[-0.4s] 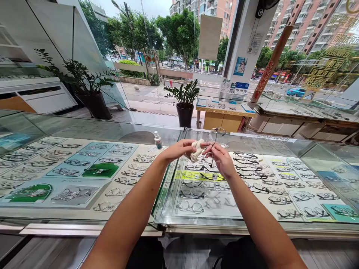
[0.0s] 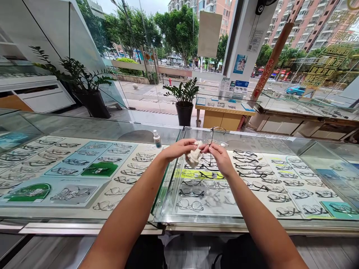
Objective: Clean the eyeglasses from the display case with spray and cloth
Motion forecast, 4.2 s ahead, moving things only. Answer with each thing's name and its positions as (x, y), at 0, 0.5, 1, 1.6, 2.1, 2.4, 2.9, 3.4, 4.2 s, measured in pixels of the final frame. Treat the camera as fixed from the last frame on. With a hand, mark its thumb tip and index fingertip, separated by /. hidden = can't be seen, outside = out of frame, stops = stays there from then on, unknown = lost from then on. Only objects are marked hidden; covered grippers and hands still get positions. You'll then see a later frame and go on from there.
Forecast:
thin dark-framed eyeglasses: (211, 142) (215, 140) (220, 139) (209, 142) (205, 143) (205, 144) (205, 145) (202, 145) (206, 144)
cream cleaning cloth: (194, 154) (199, 153) (202, 151) (195, 144) (198, 141) (202, 141) (208, 142) (206, 145) (206, 140)
left hand: (200, 148)/(198, 150) (197, 145)/(190, 145) (204, 152)/(206, 143) (201, 138)/(195, 140) (197, 141)/(192, 141) (202, 136)/(198, 141) (206, 141)/(204, 144) (206, 141)/(202, 146) (200, 136)/(202, 143)
right hand: (209, 147)/(204, 154) (213, 145)/(209, 152) (218, 142)/(213, 147) (208, 147)/(205, 154) (205, 149)/(201, 156) (205, 149)/(202, 157) (204, 151)/(203, 160) (201, 155)/(195, 160) (206, 148)/(203, 151)

